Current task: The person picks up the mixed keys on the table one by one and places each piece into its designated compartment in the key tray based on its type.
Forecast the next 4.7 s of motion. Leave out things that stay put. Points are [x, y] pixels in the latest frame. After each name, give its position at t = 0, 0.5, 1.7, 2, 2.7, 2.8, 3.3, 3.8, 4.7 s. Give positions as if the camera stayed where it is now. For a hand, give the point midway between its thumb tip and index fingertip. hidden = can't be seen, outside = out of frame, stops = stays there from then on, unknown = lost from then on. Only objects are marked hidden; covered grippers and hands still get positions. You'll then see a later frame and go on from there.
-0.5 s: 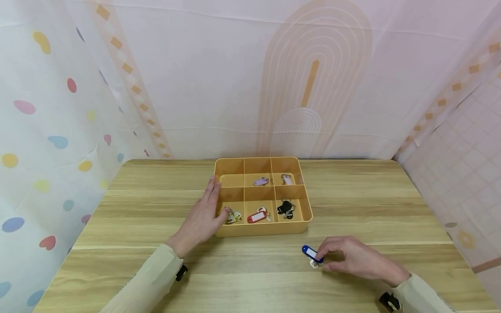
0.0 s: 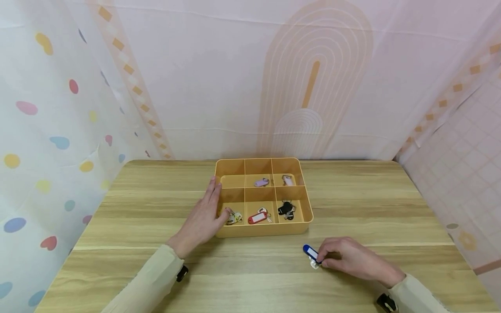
key with blue tag: [312, 256] [313, 255] [309, 250] [310, 249] [305, 243] [303, 240] [296, 221] [288, 209] hidden
right hand: [306, 263] [306, 255] [304, 255] [303, 250] [296, 238] [294, 236] [288, 216] [278, 198] unknown

